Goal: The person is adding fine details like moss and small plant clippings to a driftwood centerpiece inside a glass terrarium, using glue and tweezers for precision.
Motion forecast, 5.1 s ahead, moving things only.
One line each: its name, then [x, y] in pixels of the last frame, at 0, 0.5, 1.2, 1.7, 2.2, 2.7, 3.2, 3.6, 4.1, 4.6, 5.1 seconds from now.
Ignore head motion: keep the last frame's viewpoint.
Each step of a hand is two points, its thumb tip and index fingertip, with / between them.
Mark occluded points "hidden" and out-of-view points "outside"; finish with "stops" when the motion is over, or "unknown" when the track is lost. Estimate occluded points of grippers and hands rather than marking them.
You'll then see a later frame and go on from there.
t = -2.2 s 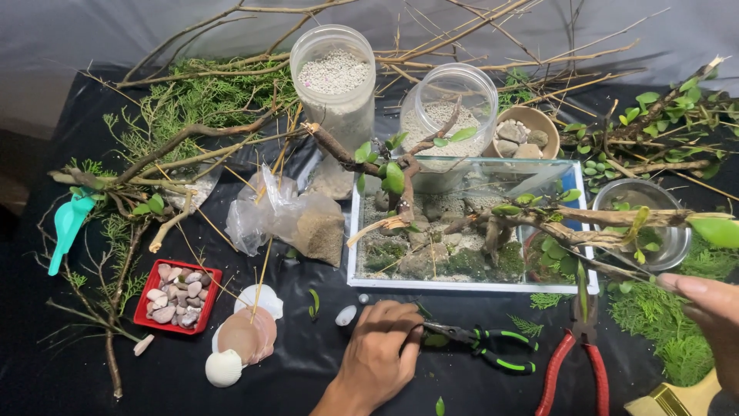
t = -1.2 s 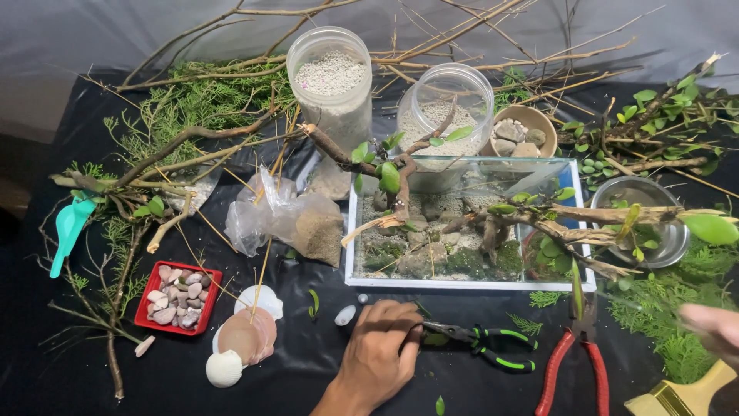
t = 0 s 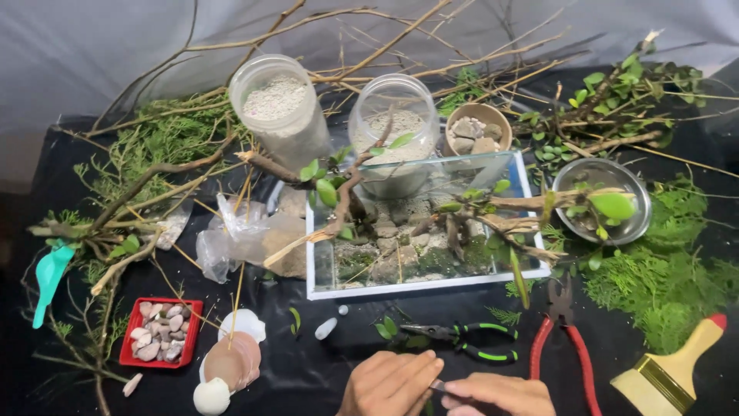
metal tweezers: [446, 389] [502, 334] [571, 265] [573, 250] [579, 250] [592, 250] [570, 243] [579, 244] [608, 280] [517, 343] [531, 345]
small green leaf sprig: hidden hidden hidden hidden hidden hidden hidden hidden [563, 276] [474, 359] [447, 344]
left hand: [436, 384]/[439, 365] [448, 370]/[439, 346] [431, 349]/[430, 347] [430, 348]/[430, 347] [431, 349]/[430, 346] [431, 349]/[430, 345] [430, 349]/[430, 346] [430, 350]/[430, 346] [453, 369]/[446, 371] [476, 372]/[462, 348] [434, 356]/[432, 353]
right hand: [449, 403]/[445, 389] [537, 348]/[527, 375] [589, 263]/[590, 258] [581, 250]/[575, 242] [598, 246]/[592, 239] [592, 250]/[582, 243] [577, 249]/[569, 238] [593, 242]/[582, 238] [648, 270]/[638, 273] [546, 326]/[534, 324] [570, 339]/[558, 335]

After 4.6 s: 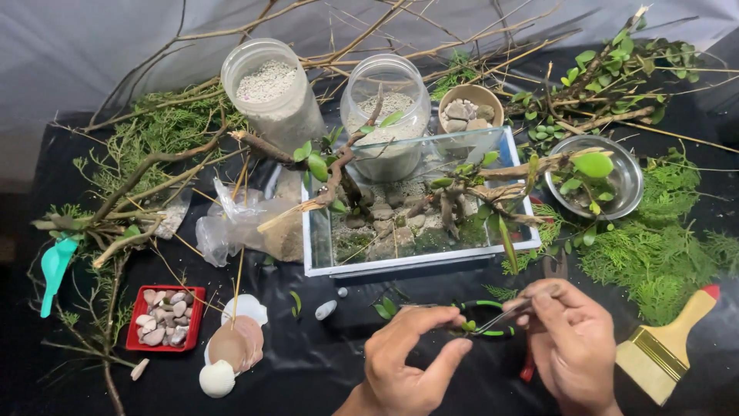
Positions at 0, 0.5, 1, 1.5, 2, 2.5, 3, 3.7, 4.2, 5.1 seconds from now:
metal tweezers: [510, 313] [524, 312] [504, 319] [500, 338] [490, 342] [493, 333] [483, 337] stops
small green leaf sprig: [468, 327] [441, 309] [429, 324] [417, 322] [417, 313] [424, 327] [423, 317] [427, 319] [430, 325] [435, 329]
left hand: [468, 336]/[454, 313] [427, 321]/[425, 318] [423, 346]/[430, 344] [420, 329]/[414, 342] [423, 325]/[417, 323] [419, 326]/[419, 319] [418, 320]/[411, 320] [421, 324]/[416, 324] [419, 325]/[418, 327] [419, 329]/[424, 328]
right hand: [539, 295]/[527, 294] [561, 304]/[550, 302] [535, 319]/[551, 312] [527, 358]/[545, 348] [507, 358]/[521, 349] [506, 346]/[524, 334] [497, 348]/[514, 333] [497, 345]/[514, 334] [502, 343]/[521, 330] [498, 335]/[515, 329]

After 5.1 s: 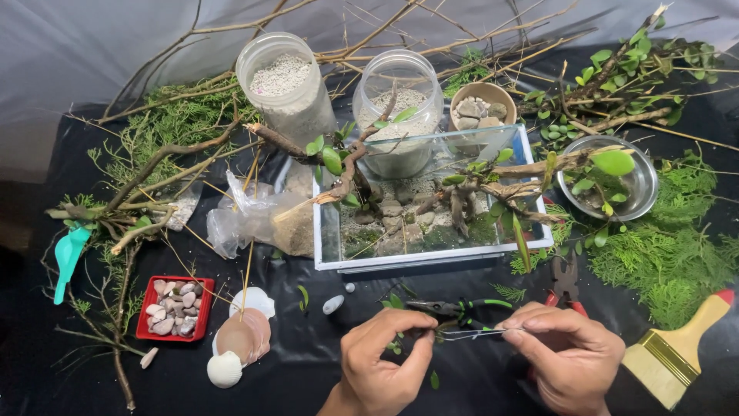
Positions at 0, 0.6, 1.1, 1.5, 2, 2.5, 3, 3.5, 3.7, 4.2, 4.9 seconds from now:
metal tweezers: [490, 332] [490, 327] [490, 326] [494, 330] [500, 332] [535, 296] [537, 296] [535, 295] [534, 295] [534, 296] [509, 297]
small green leaf sprig: [442, 327] [444, 322] [446, 318] [447, 318] [450, 313] [480, 321] [480, 321] [480, 321] [480, 321] [467, 312] [463, 303]
left hand: [427, 327]/[432, 325] [431, 324]/[434, 321] [437, 326]/[431, 317] [442, 330]/[431, 319] [436, 330]/[417, 317] [450, 319]/[457, 297] [466, 311]/[476, 298] [457, 316]/[481, 305] [464, 313]/[480, 305] [453, 307]/[460, 296] [430, 293]/[437, 280]
right hand: [507, 335]/[525, 329] [506, 331]/[527, 325] [506, 330]/[524, 324] [514, 333]/[537, 331] [524, 343]/[549, 342] [566, 305]/[593, 312] [562, 301]/[587, 307] [561, 298]/[584, 304] [558, 298]/[582, 304] [560, 299]/[582, 305] [525, 293]/[531, 291]

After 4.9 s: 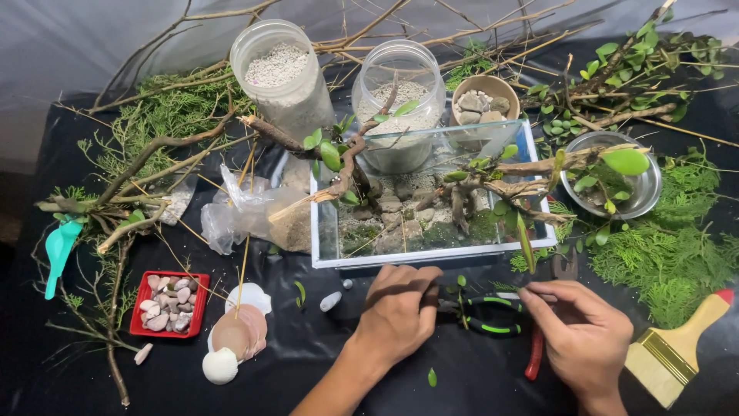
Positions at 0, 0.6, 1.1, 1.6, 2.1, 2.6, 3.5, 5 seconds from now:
metal tweezers: [510, 296] [518, 289] [517, 291] [500, 301] [486, 288] stops
pale forked driftwood with leaves: [522, 177] [522, 177] [522, 177] [522, 177] [522, 177] [522, 177] [529, 171] [559, 159]
small green leaf sprig: [462, 300] [462, 300] [463, 295] [454, 294] [446, 286] [444, 288] [430, 283] [417, 293]
left hand: [429, 289]/[436, 276] [440, 295]/[453, 272] [453, 295]/[463, 277] [444, 294]/[444, 295] [445, 292]/[435, 294] [440, 291]/[430, 301] [427, 287]/[416, 303] [419, 301]/[398, 324]
right hand: [525, 290]/[531, 288] [526, 290]/[530, 286] [525, 290]/[531, 287] [521, 291]/[526, 273] [499, 289]/[503, 285] [620, 267]/[621, 271] [557, 151]/[561, 148] [735, 179]/[728, 163]

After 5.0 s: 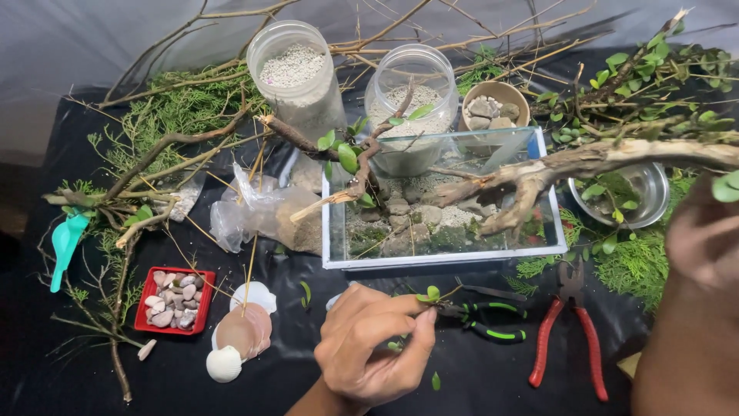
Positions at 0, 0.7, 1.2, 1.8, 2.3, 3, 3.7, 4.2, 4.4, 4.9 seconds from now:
pale forked driftwood with leaves: [566, 166] [513, 191] [508, 197] [504, 205] stops
small green leaf sprig: [432, 296] [400, 285] [400, 245] [434, 254] [429, 257] [431, 257] [429, 254] [433, 258] [435, 260] [433, 264]
left hand: [432, 304]/[412, 326] [408, 294]/[384, 318] [390, 259]/[376, 281] [408, 265]/[417, 258] [410, 259]/[412, 265] [412, 261]/[416, 264] [388, 275]/[415, 281] [391, 284]/[420, 284] [390, 287]/[422, 284] [404, 311]/[428, 303]
right hand: outside/[736, 175] [605, 135]/[594, 141] [603, 138]/[573, 145] [599, 150]/[568, 150] [596, 149]/[568, 150] [598, 149]/[572, 149] [598, 151]/[570, 150] [596, 149]/[569, 150] [594, 153]/[572, 148] [598, 153]/[566, 151]

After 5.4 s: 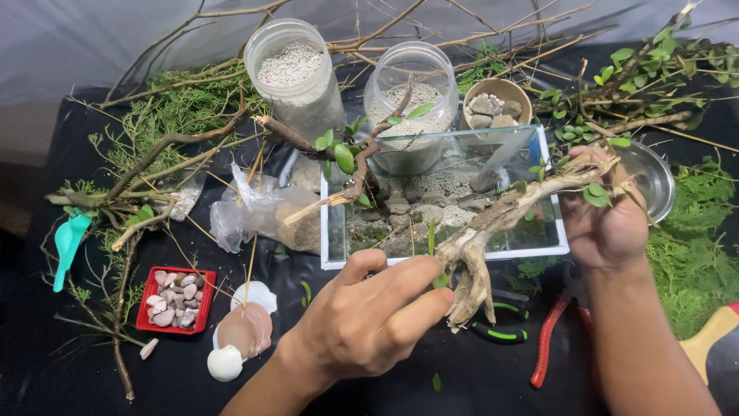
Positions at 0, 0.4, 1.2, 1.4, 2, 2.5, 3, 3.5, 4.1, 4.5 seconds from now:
pale forked driftwood with leaves: [508, 210] [512, 221] [513, 220] [516, 219] [514, 224] stops
small white glue bottle: hidden hidden hidden hidden hidden hidden [381, 390] [536, 329] [500, 309] [502, 307]
small green leaf sprig: [436, 266] [437, 245] [434, 238] [433, 238] [441, 263] stops
left hand: [425, 304]/[438, 298] [442, 306]/[459, 290] [436, 274]/[448, 262] [436, 274]/[447, 256] [435, 268]/[445, 234] [431, 271]/[443, 237] [435, 277]/[447, 247] [434, 274]/[443, 244] [436, 273]/[439, 245] [434, 272]/[435, 245]
right hand: [597, 158]/[575, 159] [592, 199]/[579, 165] [619, 189]/[597, 159] [629, 203]/[621, 160] [451, 327]/[449, 306] outside/[259, 410] [384, 392]/[380, 377] [515, 333]/[512, 329] [496, 315]/[486, 308] [494, 313]/[489, 309]

